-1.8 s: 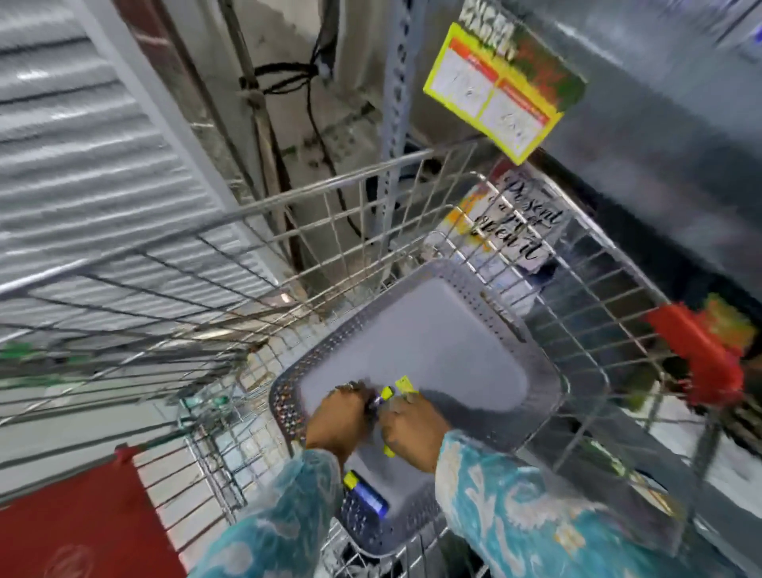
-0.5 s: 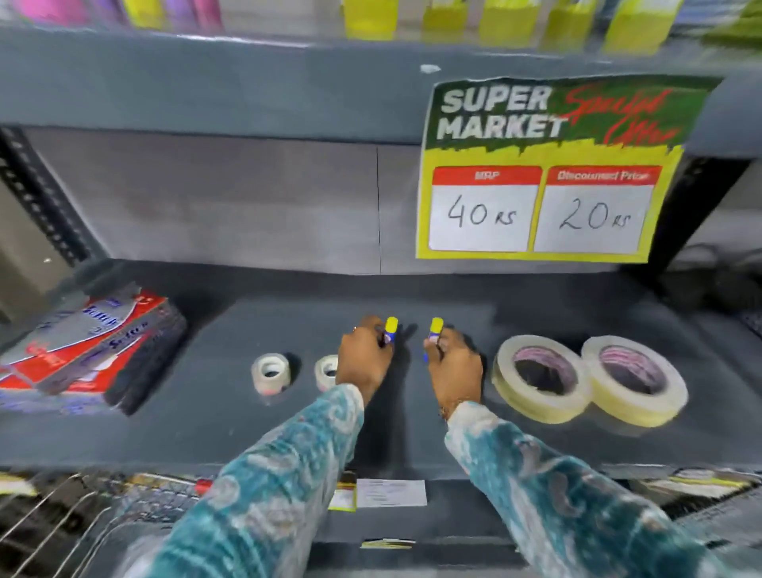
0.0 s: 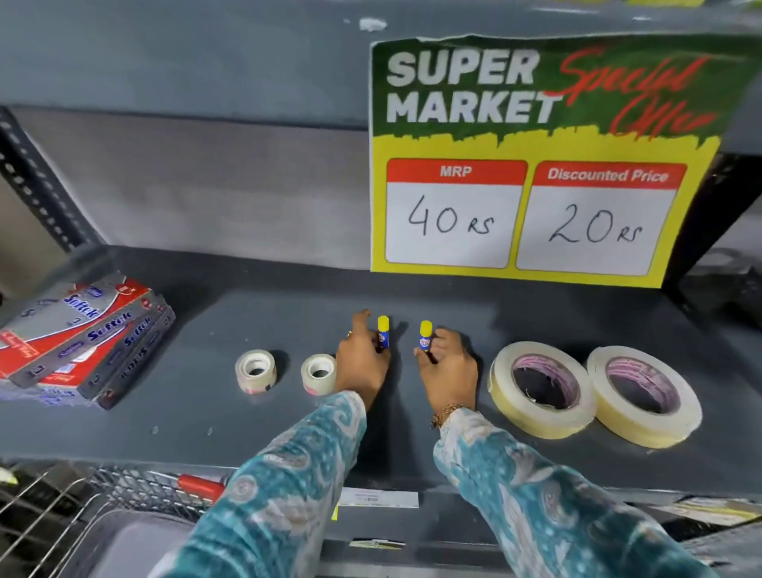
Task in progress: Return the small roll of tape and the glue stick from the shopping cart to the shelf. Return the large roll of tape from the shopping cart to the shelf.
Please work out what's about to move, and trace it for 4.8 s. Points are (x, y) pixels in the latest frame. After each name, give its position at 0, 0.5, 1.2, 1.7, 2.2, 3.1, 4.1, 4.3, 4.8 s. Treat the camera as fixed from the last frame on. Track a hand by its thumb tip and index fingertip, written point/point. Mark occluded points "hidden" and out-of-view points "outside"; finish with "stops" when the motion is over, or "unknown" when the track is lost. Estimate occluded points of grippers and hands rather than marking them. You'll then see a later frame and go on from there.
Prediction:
blue glue stick with yellow cap: hidden hidden hidden outside outside (152, 322) (383, 355) stops
blue glue stick with yellow cap: outside outside outside outside outside (201, 411) (425, 357) stops
left hand: (383, 347)/(367, 313) (382, 358)/(361, 313) outside outside outside (162, 330)/(159, 317) (384, 375)/(381, 355) (391, 379)/(379, 352) (414, 357)/(405, 330)
right hand: (416, 353)/(431, 341) (408, 356)/(442, 328) outside/(19, 556) outside outside (232, 425)/(216, 401) (423, 375)/(434, 356) (420, 377)/(436, 353) (444, 393)/(460, 362)

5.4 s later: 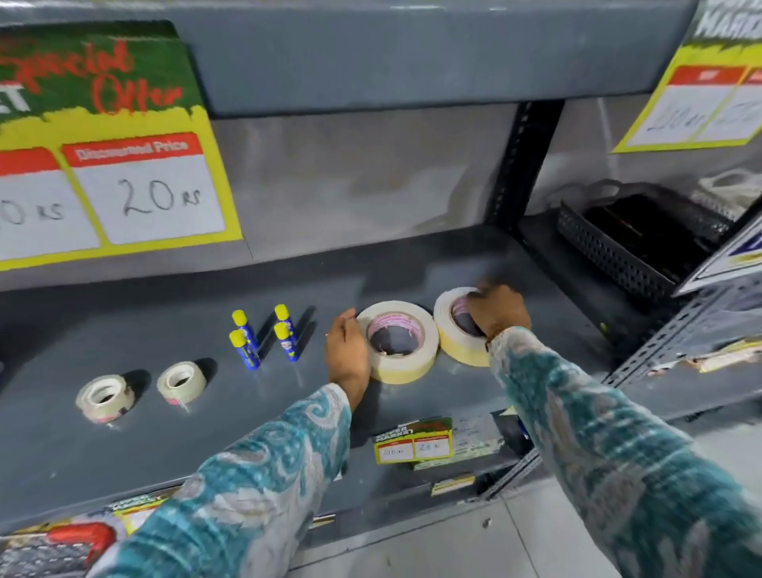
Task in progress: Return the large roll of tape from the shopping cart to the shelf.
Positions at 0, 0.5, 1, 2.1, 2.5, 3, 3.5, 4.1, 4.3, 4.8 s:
large cream tape roll: (396, 341) (397, 341) (396, 340) (357, 352) stops
small clear tape roll: (105, 399) (105, 399) (105, 399) (105, 399) (105, 399) (116, 389) (125, 389) (127, 393) stops
left hand: (348, 321)/(355, 311) (354, 315)/(358, 313) (368, 324)/(355, 312) (240, 273)/(249, 249) (105, 402)/(78, 374) (145, 392)/(112, 364) (140, 395)/(120, 365) (146, 406)/(125, 371) (142, 411)/(124, 363) (136, 417)/(137, 375)
right hand: (476, 296)/(481, 297) (489, 303)/(493, 294) (489, 308)/(497, 299) (318, 260)/(327, 251) (137, 419)/(153, 377) (168, 395)/(204, 351) (169, 398)/(200, 355) (165, 400)/(192, 364) stops

